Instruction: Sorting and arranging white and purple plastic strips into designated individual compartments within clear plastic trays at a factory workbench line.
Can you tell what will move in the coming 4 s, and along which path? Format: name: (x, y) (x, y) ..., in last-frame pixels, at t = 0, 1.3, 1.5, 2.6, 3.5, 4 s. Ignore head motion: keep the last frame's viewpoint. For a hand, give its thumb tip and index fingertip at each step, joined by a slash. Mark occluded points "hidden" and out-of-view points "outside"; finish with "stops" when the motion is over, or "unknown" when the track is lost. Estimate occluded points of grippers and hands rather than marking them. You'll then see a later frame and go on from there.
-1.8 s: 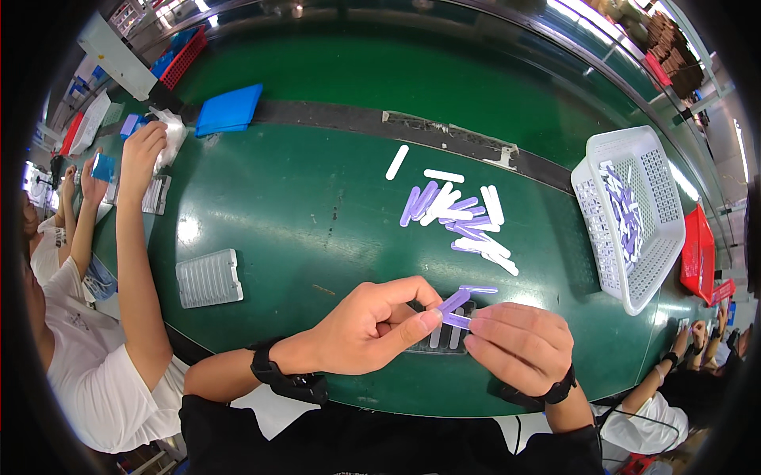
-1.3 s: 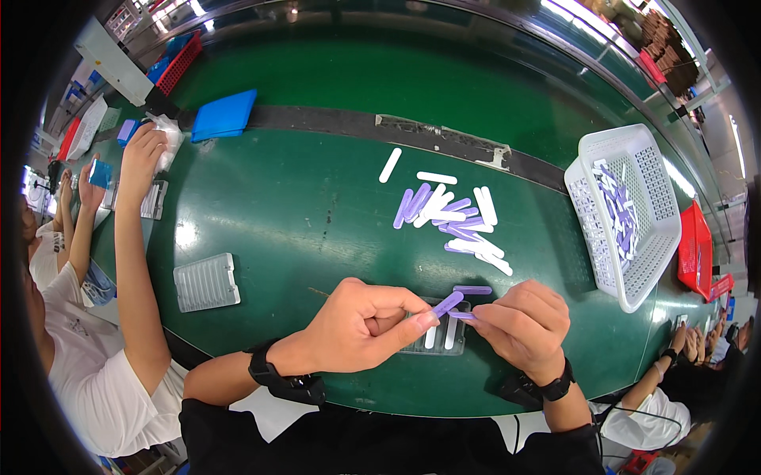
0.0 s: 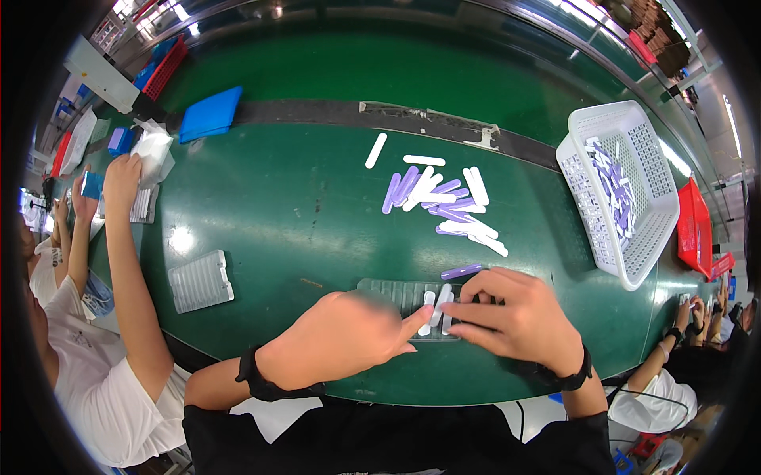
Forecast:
white and purple strip: (440, 305) (425, 316) stops
white and purple strip: (391, 194) (394, 198) (382, 209) (389, 196) (394, 311) (393, 317)
white and purple strip: (461, 272) (461, 272) (462, 271) (477, 256) (418, 296) (402, 296)
left hand: (403, 352)/(425, 311) (379, 216)/(389, 183) (360, 212)/(353, 204) (370, 203)/(371, 199) (399, 320)/(396, 283) (390, 339)/(391, 281)
right hand: (458, 328)/(452, 310) (463, 328)/(465, 320) (481, 278)/(486, 266) (483, 267)/(487, 261) (426, 347)/(416, 312) (423, 352)/(411, 309)

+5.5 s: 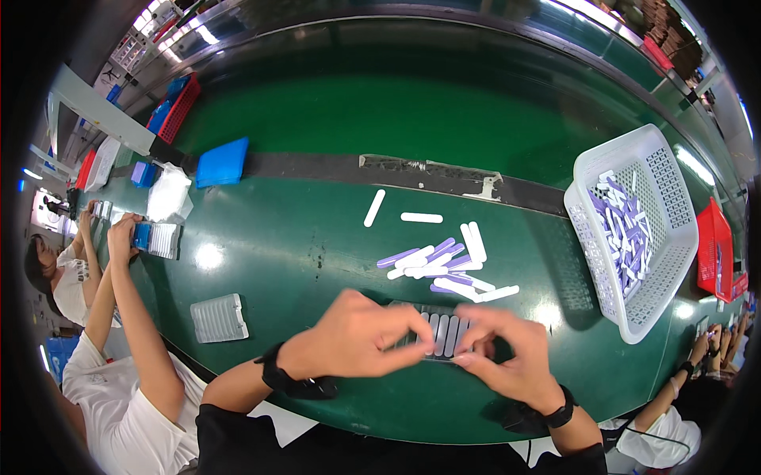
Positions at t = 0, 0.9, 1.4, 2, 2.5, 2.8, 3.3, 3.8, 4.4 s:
white and purple strip: hidden (399, 258) (395, 267) (391, 258) (384, 285) (395, 315) (405, 321) (411, 312) hidden
white and purple strip: (455, 287) (485, 296) (477, 295) (474, 297) (469, 300) (469, 306) (418, 322) (418, 320) hidden
left hand: (427, 348)/(419, 341) (380, 277)/(381, 263) (373, 276)/(369, 269) (371, 268)/(365, 268) (370, 273)/(360, 282) (393, 311)/(395, 308) (406, 312)/(406, 301) (399, 328)/(405, 310) (411, 356)/(391, 345)
right hand: (454, 351)/(456, 325) (494, 306)/(487, 287) (489, 306)/(484, 284) (487, 305)/(483, 288) (483, 307)/(478, 295) (485, 309)/(481, 299) (427, 309)/(427, 302) (437, 357)/(424, 327) (452, 362)/(435, 340)

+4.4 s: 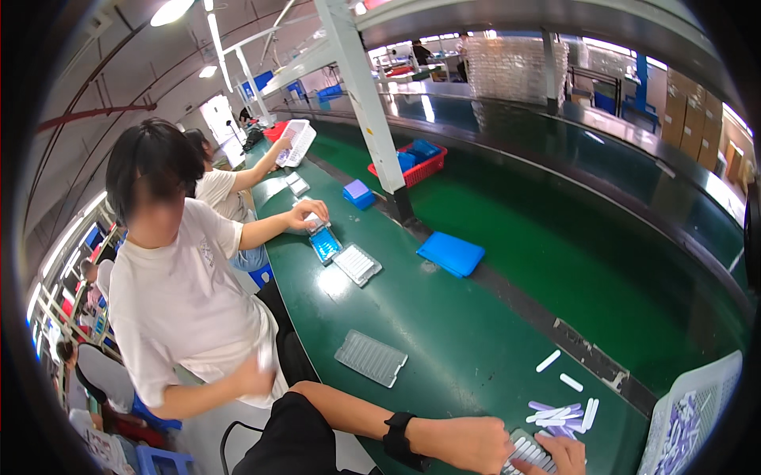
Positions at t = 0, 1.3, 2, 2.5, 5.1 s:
left hand: (491, 467)/(484, 452) (524, 403)/(509, 402) (528, 402)/(509, 404) (535, 402)/(515, 405) unknown
right hand: outside/(521, 463) outside/(533, 448) outside/(539, 451) outside/(541, 456) outside/(563, 456)

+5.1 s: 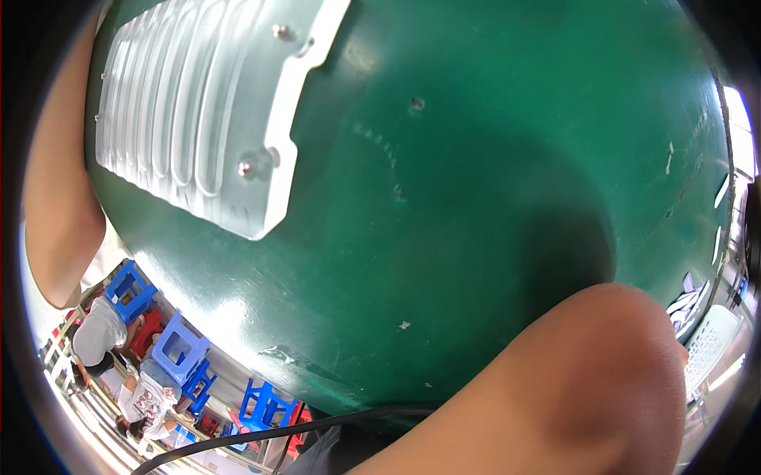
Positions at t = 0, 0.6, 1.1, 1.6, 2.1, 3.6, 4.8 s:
clear plastic slotted tray: hidden hidden (563, 350) (570, 367) (563, 376) outside hidden
right hand: (589, 409)/(644, 379) (574, 410)/(616, 391) (560, 388)/(606, 370) (540, 394)/(598, 375) (538, 398)/(591, 384) outside unknown

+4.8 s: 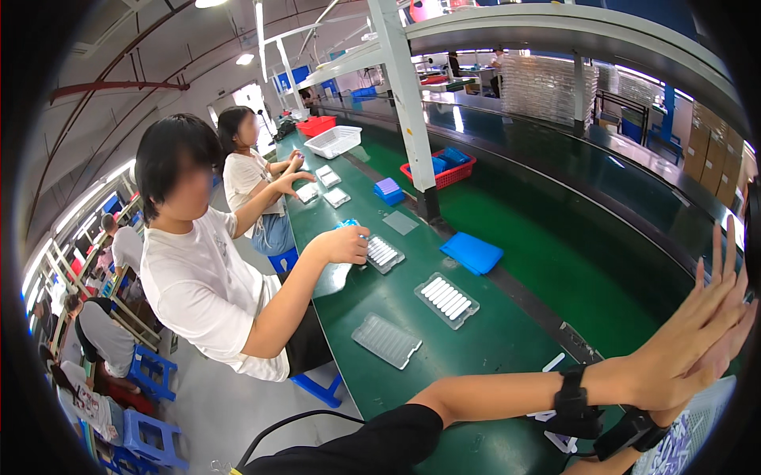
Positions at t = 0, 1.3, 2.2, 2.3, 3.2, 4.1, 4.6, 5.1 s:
clear plastic slotted tray: (386, 341) (386, 341) (386, 341) (386, 341) (386, 341) (439, 383) (482, 430) (482, 430)
white and purple strip: (553, 362) (553, 362) (553, 362) (553, 362) (553, 362) (553, 362) (553, 360) (543, 350)
left hand: (714, 369)/(737, 291) (694, 357)/(698, 314) (644, 280)/(634, 258) (649, 286)/(637, 261) (646, 358)/(650, 313) (445, 387)/(444, 366) (546, 367)/(544, 353) (539, 355)/(524, 349)
right hand: (663, 251)/(648, 190) (718, 310)/(710, 292) (639, 269)/(622, 254) (644, 272)/(627, 256) (675, 308)/(658, 286) (687, 309)/(680, 297) (723, 339)/(724, 330) (732, 349)/(733, 341)

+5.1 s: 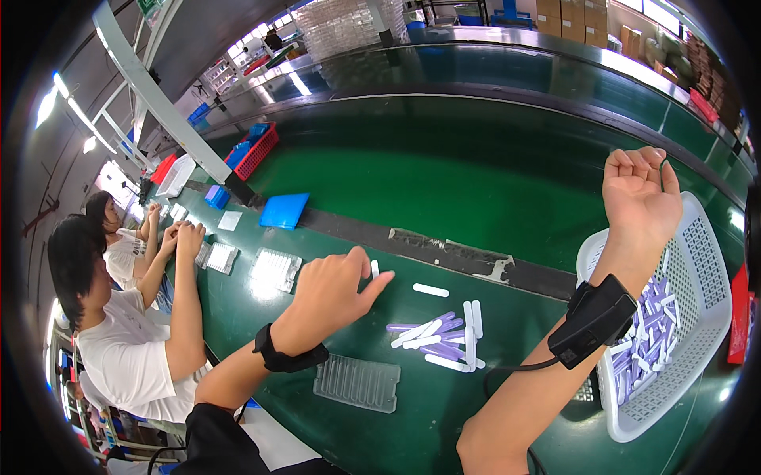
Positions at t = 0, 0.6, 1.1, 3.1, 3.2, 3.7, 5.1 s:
white and purple strip: (375, 273) (379, 280) (385, 303) hidden (360, 385) stops
white and purple strip: hidden hidden hidden hidden hidden (426, 329) (379, 387)
left hand: (384, 277)/(362, 279) (376, 283)/(374, 297) (381, 308)/(373, 314) (390, 402)/(395, 379) (440, 360)/(439, 345) (428, 324)/(433, 324) (392, 336)/(391, 329)
right hand: (661, 163)/(657, 153) (673, 159)/(670, 150) (649, 124)/(644, 115) (467, 215)/(478, 227) (462, 223)/(469, 237) (460, 224)/(466, 238) (465, 226)/(473, 242)

